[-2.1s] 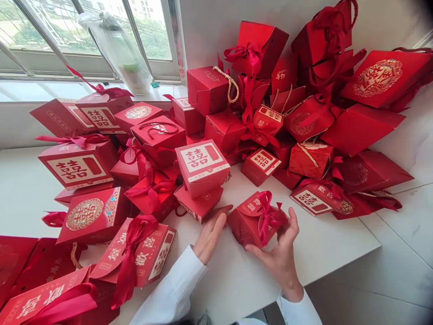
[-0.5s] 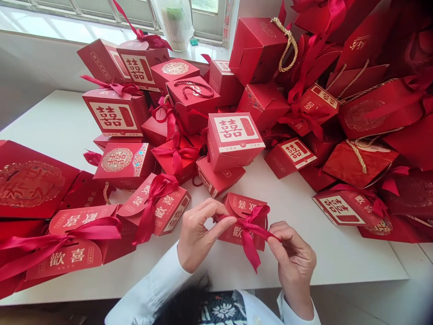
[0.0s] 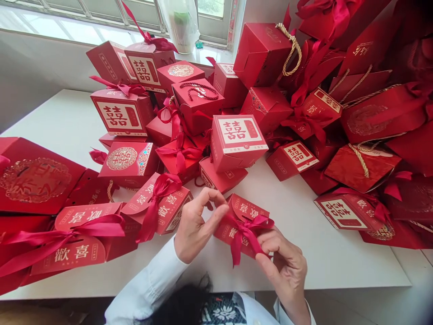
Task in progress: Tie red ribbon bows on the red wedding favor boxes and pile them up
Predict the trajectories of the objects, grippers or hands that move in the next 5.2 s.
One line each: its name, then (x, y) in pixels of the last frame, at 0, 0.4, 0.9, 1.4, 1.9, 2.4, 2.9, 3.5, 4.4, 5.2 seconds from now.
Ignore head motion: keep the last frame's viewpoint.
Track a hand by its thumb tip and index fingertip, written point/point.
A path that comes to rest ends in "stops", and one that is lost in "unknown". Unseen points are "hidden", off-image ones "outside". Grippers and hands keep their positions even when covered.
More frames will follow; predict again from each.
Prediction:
left hand: (230, 210)/(226, 206) (242, 229)/(246, 228) (237, 226)/(237, 230) (224, 296)/(226, 312) (227, 242)/(214, 241) (231, 225)/(221, 240) (226, 227)/(213, 235) (231, 228)/(218, 246) (239, 248)/(236, 253) (248, 242)/(260, 245)
right hand: (258, 253)/(264, 262) (260, 259)/(265, 270) (332, 279)/(324, 279) (373, 257)/(350, 262) (314, 225)/(320, 227) (260, 235)/(256, 238) (263, 231)/(258, 229) (261, 229)/(263, 244) (270, 231)/(261, 232) (270, 229)/(261, 225)

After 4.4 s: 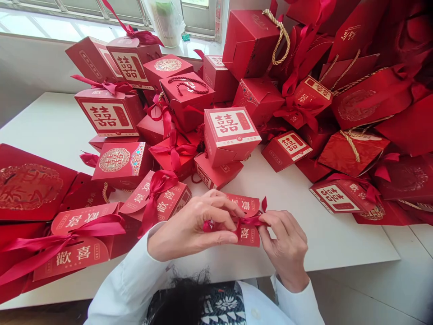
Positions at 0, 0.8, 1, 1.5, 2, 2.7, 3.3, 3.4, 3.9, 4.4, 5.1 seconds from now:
small red favor box with ribbon bow: (240, 221) (238, 221) (238, 222) (238, 219) (238, 222) (236, 221) (236, 221) (236, 221) (238, 222) (233, 227) (236, 224)
left hand: (237, 238)/(235, 243) (246, 232)/(257, 233) (247, 228)/(255, 228) (244, 217)/(253, 211) (243, 225)/(250, 232) (243, 225)/(234, 206) (243, 220)/(240, 201) (244, 221)/(240, 204) (244, 228)/(243, 224) (245, 221)/(245, 214) (241, 223)/(247, 209)
right hand: (267, 221)/(258, 222) (267, 219)/(259, 216) (269, 218)/(260, 215) (275, 224)/(268, 221) (277, 212)/(271, 211) (270, 198)/(265, 201) (273, 210)/(261, 218) (261, 215)/(257, 221) (267, 216)/(269, 220) (242, 208)/(240, 222) (262, 228)/(248, 225)

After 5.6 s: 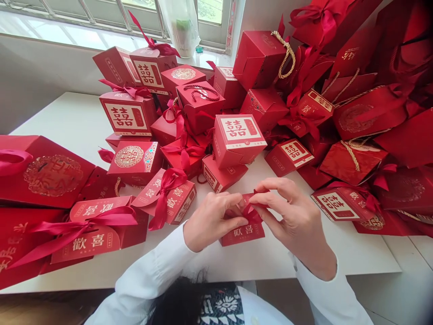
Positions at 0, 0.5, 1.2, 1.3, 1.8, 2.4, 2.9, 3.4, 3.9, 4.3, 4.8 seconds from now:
left hand: (247, 220)/(241, 221) (244, 213)/(243, 215) (244, 213)/(245, 212) (241, 213)/(247, 208) (234, 207)/(245, 203) (237, 205)/(250, 208) (237, 207)/(247, 188) (240, 208)/(243, 192) (238, 207)/(239, 189) (236, 205)/(236, 191) (226, 209)/(226, 200)
right hand: (259, 201)/(253, 206) (257, 227)/(244, 225) (257, 222)/(249, 219) (256, 221)/(248, 218) (254, 221)/(244, 216) (251, 223)/(242, 211) (253, 224)/(243, 213) (252, 228)/(242, 214) (260, 214)/(256, 201) (252, 211)/(253, 215) (264, 211)/(263, 216)

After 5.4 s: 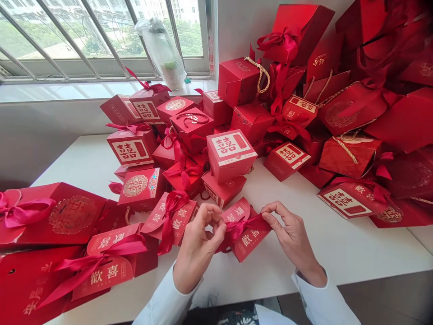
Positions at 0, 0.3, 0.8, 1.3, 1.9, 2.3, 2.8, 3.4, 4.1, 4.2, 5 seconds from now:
left hand: (224, 222)/(221, 218) (224, 221)/(218, 222) (225, 220)/(221, 213) (227, 220)/(228, 217) (229, 218)/(227, 213) (226, 213)/(224, 211) (227, 216)/(228, 216) (229, 226)/(230, 227) (239, 236)/(225, 241) (239, 235)/(224, 241) (236, 233)/(224, 238)
right hand: (265, 212)/(264, 218) (264, 211)/(264, 219) (261, 215)/(258, 207) (260, 214)/(259, 217) (237, 241)/(222, 240) (250, 248)/(242, 253) (262, 257)/(247, 246) (260, 224)/(255, 220) (264, 215)/(253, 216) (262, 213)/(253, 214) (260, 210)/(256, 207)

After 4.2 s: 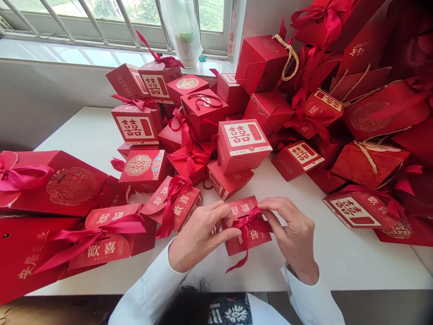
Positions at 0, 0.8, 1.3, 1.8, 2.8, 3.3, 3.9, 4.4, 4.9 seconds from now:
left hand: (241, 229)/(226, 233) (239, 226)/(226, 231) (240, 226)/(237, 230) (238, 228)/(237, 231) (240, 219)/(228, 233) (241, 223)/(230, 232) (246, 223)/(235, 228) (240, 213)/(229, 221) (247, 222)/(252, 221)
right hand: (268, 210)/(259, 210) (266, 207)/(262, 204) (264, 208)/(257, 201) (265, 208)/(258, 203) (269, 208)/(271, 197) (265, 208)/(262, 196) (266, 206)/(258, 204) (268, 207)/(261, 202) (267, 218)/(267, 206)

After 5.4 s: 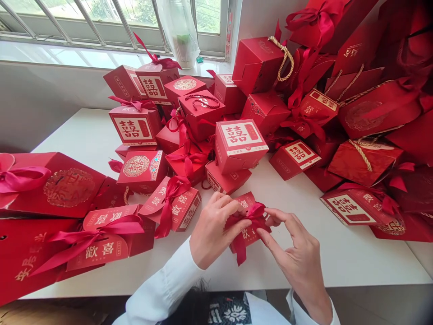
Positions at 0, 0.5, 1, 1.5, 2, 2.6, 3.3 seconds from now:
left hand: (248, 218)/(244, 220) (250, 219)/(247, 217) (246, 219)/(246, 222) (242, 219)/(243, 223) (245, 219)/(246, 221) (243, 220)/(242, 215) (229, 218)/(226, 205)
right hand: (264, 226)/(265, 211) (270, 216)/(272, 204) (263, 207)/(256, 207) (261, 206)/(255, 207) (261, 206)/(255, 207) (259, 206)/(256, 203) (258, 250)/(254, 212)

